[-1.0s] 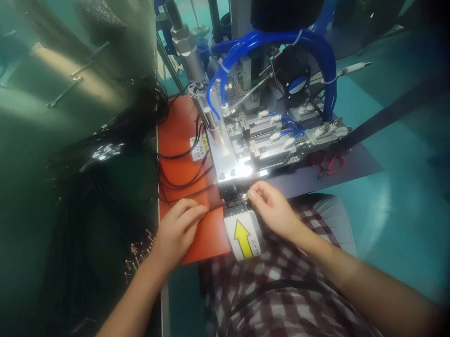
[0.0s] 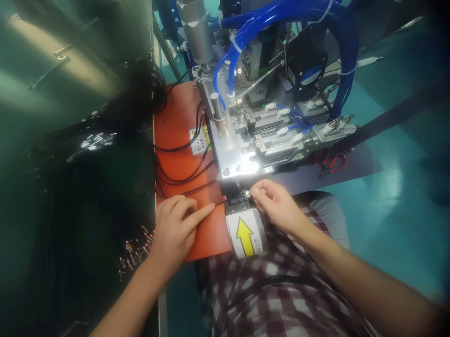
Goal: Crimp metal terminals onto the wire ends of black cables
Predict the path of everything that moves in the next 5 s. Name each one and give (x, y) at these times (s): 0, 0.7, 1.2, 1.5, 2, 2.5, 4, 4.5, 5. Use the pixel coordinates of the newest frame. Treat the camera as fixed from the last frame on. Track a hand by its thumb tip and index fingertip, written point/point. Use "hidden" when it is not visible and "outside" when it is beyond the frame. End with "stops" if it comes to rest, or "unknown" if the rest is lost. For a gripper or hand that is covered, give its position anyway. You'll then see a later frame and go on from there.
left hand: (192, 214)/(211, 206) (193, 214)/(210, 205) (192, 213)/(214, 204) (192, 214)/(213, 204) (195, 213)/(211, 206) (202, 216)/(214, 207) (183, 206)/(198, 178) (166, 202)/(195, 175) (168, 198)/(194, 175)
right hand: (252, 188)/(257, 199) (253, 188)/(258, 198) (255, 189)/(258, 199) (260, 202)/(247, 199) (258, 200)/(250, 200) (294, 254)/(288, 244) outside (161, 260)/(153, 248) (154, 246)/(156, 239)

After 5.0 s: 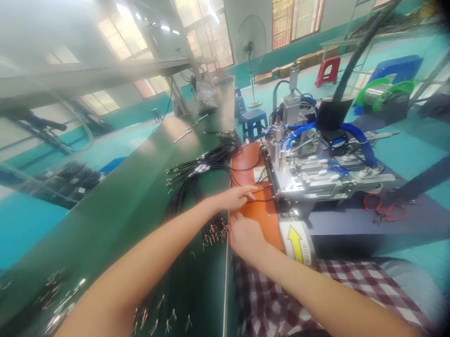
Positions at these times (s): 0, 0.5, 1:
left hand: (243, 200)/(260, 190) (225, 203)/(224, 200) (206, 204)/(206, 199)
right hand: (233, 226)/(232, 225) (237, 225)/(233, 226) (224, 233)/(226, 231)

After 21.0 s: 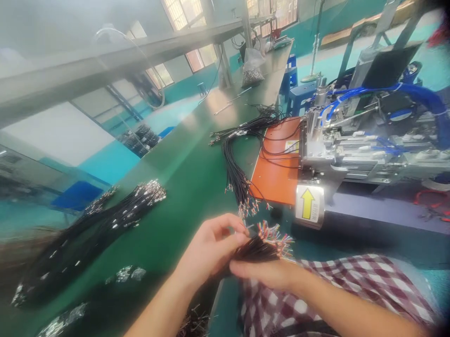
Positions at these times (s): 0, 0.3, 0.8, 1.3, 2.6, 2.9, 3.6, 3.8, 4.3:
thick bundle of black cables with stripped ends: (253, 249) (253, 244) (252, 243) (254, 244) (254, 253) (254, 253) (262, 260) (262, 252) (255, 249)
left hand: (249, 234)/(242, 237) (232, 225)/(233, 228) (232, 223)/(227, 228) (234, 225)/(234, 229) (233, 228)/(232, 236) (230, 229)/(230, 239) (261, 244)/(256, 246) (243, 232)/(241, 237) (236, 236)/(237, 247)
right hand: (228, 266)/(227, 272) (229, 244)/(231, 253) (232, 242)/(232, 252) (232, 244)/(233, 257) (231, 253)/(235, 258) (232, 253)/(235, 257) (232, 255)/(233, 251) (243, 247)/(244, 247) (242, 236)/(241, 235)

